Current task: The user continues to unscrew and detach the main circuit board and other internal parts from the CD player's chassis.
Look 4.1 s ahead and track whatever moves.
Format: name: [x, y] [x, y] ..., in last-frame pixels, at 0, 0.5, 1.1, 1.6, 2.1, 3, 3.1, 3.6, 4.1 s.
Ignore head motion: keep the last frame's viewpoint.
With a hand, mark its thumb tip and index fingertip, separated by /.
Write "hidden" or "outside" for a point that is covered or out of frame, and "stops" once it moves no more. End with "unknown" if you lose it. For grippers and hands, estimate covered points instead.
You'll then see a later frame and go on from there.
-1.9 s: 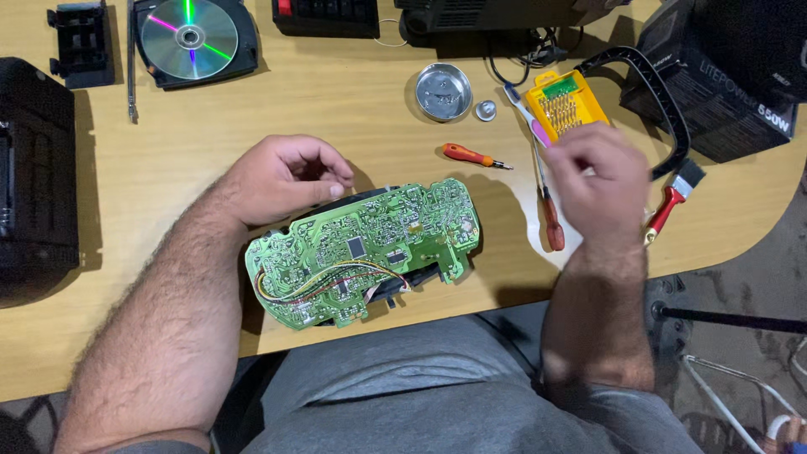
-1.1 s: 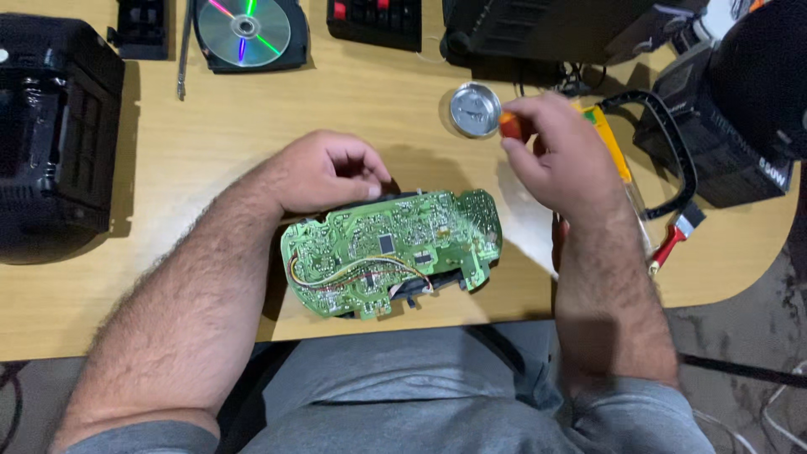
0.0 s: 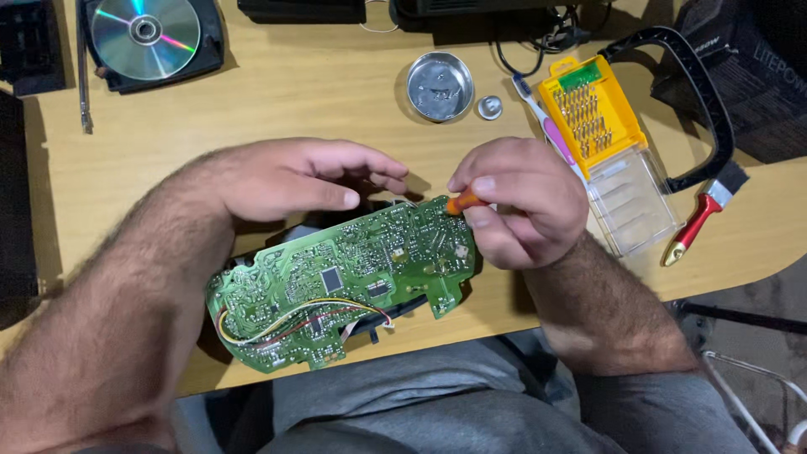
green circuit board assembly: [343, 285] [355, 289] [360, 284] [342, 251] [322, 241] [304, 229] [307, 230] [317, 216] [324, 214]
short orange-red bit screwdriver: [467, 201] [482, 192] [456, 202] [467, 186] [472, 195] [462, 195] [458, 194] [501, 212] [443, 233]
left hand: [353, 211]/[398, 183] [370, 251]/[424, 206] [328, 401]/[364, 250] [282, 331]/[322, 216] [244, 290]/[305, 212] [241, 307]/[276, 181] [251, 323]/[286, 193] [253, 322]/[299, 176] [250, 222]/[274, 164]
right hand: [473, 211]/[474, 195] [459, 194]/[455, 184] [445, 284]/[418, 208] [436, 217]/[421, 178] [435, 229]/[425, 190] [436, 217]/[423, 191] [440, 226]/[422, 197] [500, 224]/[492, 190] [450, 244]/[468, 209]

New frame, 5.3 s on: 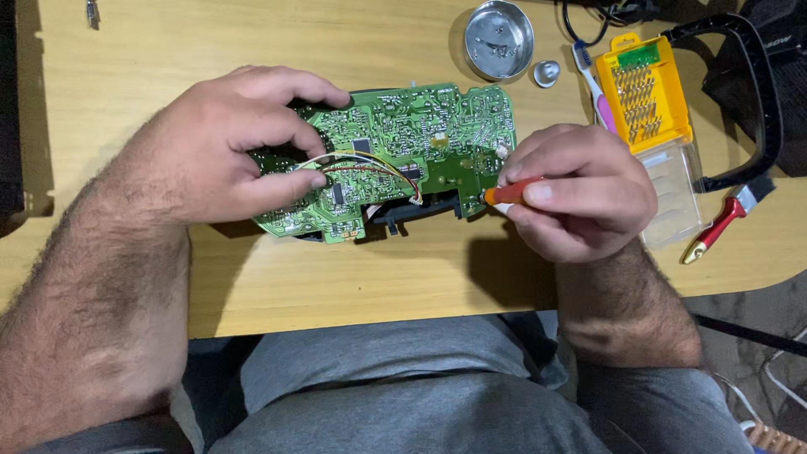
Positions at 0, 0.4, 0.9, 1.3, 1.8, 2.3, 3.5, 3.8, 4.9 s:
left hand: [318, 181]/[321, 166] [328, 200]/[320, 179] [244, 104]/[241, 108] [261, 97]/[281, 63] [270, 164]/[310, 81] [327, 298]/[369, 139] [294, 259]/[347, 114] [279, 268]/[329, 118] [260, 249]/[308, 103]
right hand: [509, 209]/[529, 199] [505, 208]/[524, 197] [505, 209]/[527, 195] [506, 211]/[527, 192] [507, 250]/[530, 192] [498, 230]/[529, 200] [561, 216]/[529, 200] [547, 200]/[547, 182] [513, 235]/[538, 199]

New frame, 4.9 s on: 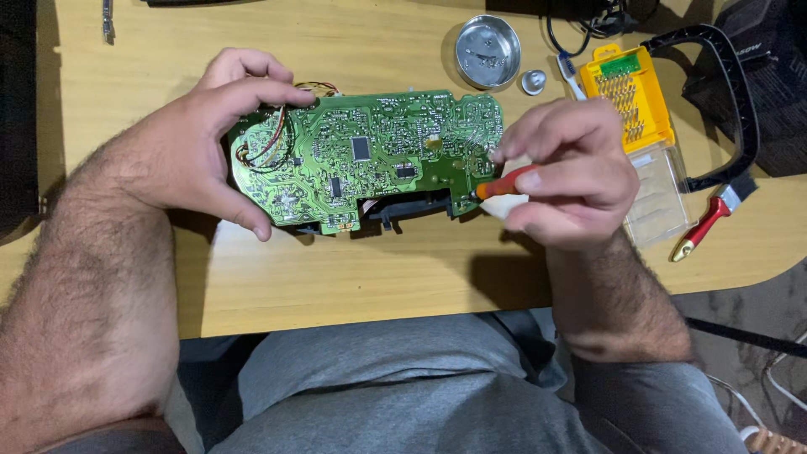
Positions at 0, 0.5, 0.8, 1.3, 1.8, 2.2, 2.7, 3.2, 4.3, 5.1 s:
short orange-red bit screwdriver: [503, 185] [504, 179] [496, 186] [499, 192] [614, 131] hidden hidden hidden hidden hidden
right hand: [504, 225]/[526, 189] [533, 187]/[533, 163] [500, 199]/[518, 181] [495, 205]/[517, 187] [665, 140]/[685, 127] [478, 205]/[473, 199] [466, 205]/[475, 198] [470, 203]/[470, 201] [474, 214]/[472, 206] [465, 215]/[453, 205]

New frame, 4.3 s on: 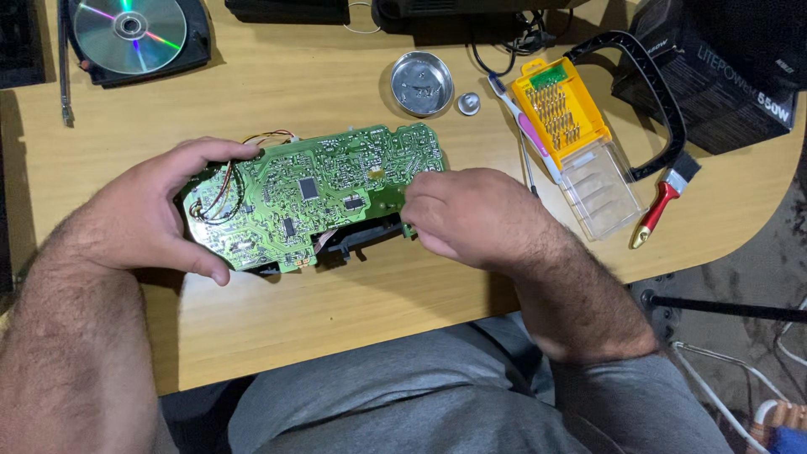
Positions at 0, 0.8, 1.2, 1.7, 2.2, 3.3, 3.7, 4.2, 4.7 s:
green circuit board assembly: [315, 199] [315, 200] [316, 200] [316, 200] [309, 199] [339, 197] [330, 203] [314, 205] [314, 205]
short orange-red bit screwdriver: hidden hidden hidden hidden [588, 164] [562, 258] [286, 239] [255, 260] [253, 269]
left hand: [227, 289]/[253, 156] [227, 289]/[252, 156] [225, 291]/[252, 157] [228, 288]/[255, 157] [220, 287]/[246, 154] [261, 248]/[282, 156] [258, 240]/[274, 157] [241, 250]/[254, 158] [238, 241]/[254, 158]
right hand: [427, 231]/[423, 224] [418, 233]/[406, 226] [421, 239]/[402, 225] [426, 235]/[400, 222] [571, 157]/[546, 154] [545, 283]/[540, 247] [293, 264]/[278, 217] [262, 285]/[253, 253] [258, 293]/[249, 264]

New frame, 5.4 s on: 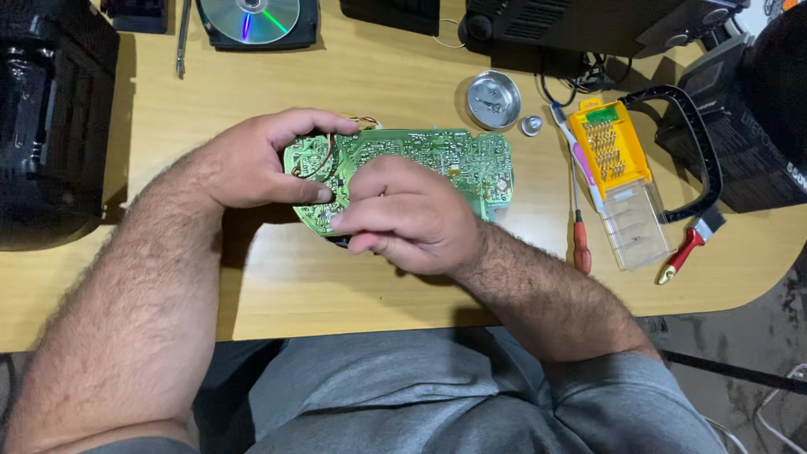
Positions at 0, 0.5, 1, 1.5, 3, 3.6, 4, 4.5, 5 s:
short orange-red bit screwdriver: [363, 235] [361, 228] [357, 222] [350, 223] [371, 232] [355, 219] [361, 217] hidden hidden
right hand: [354, 252]/[336, 232] [363, 233]/[334, 233] [361, 218]/[330, 214] [362, 216]/[325, 218] [356, 264]/[347, 229] [372, 216]/[341, 211] [369, 219]/[344, 208] [347, 236]/[368, 231] [335, 231]/[363, 232]

